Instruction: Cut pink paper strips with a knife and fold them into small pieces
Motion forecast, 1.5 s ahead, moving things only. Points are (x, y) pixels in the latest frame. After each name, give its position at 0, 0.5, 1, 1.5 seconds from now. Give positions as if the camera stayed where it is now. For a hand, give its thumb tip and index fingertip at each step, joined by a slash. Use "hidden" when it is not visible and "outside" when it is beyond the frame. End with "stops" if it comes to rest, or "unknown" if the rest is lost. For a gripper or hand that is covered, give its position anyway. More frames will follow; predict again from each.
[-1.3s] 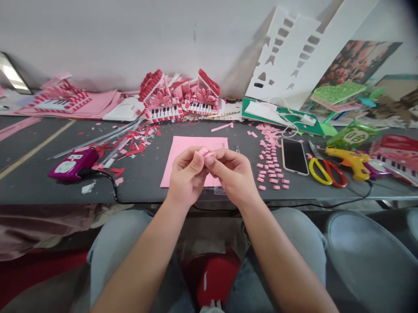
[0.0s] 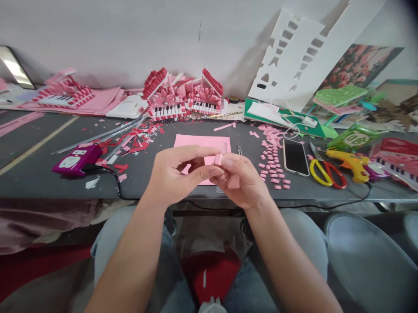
small folded pink paper piece: (219, 160) (221, 165) (222, 170) (258, 162)
left hand: (224, 168)/(222, 158) (223, 172)/(221, 165) (226, 178)/(223, 168) (227, 176)/(226, 169)
right hand: (220, 158)/(222, 171) (221, 164)/(222, 174) (224, 170)/(224, 177) (259, 164)/(261, 167)

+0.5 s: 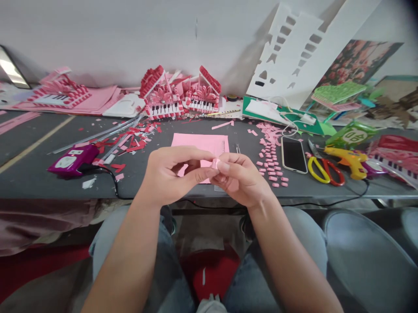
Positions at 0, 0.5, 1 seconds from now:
small folded pink paper piece: (216, 163) (218, 169) (255, 160)
right hand: (216, 162)/(218, 172) (219, 169)/(220, 175) (257, 162)/(259, 165)

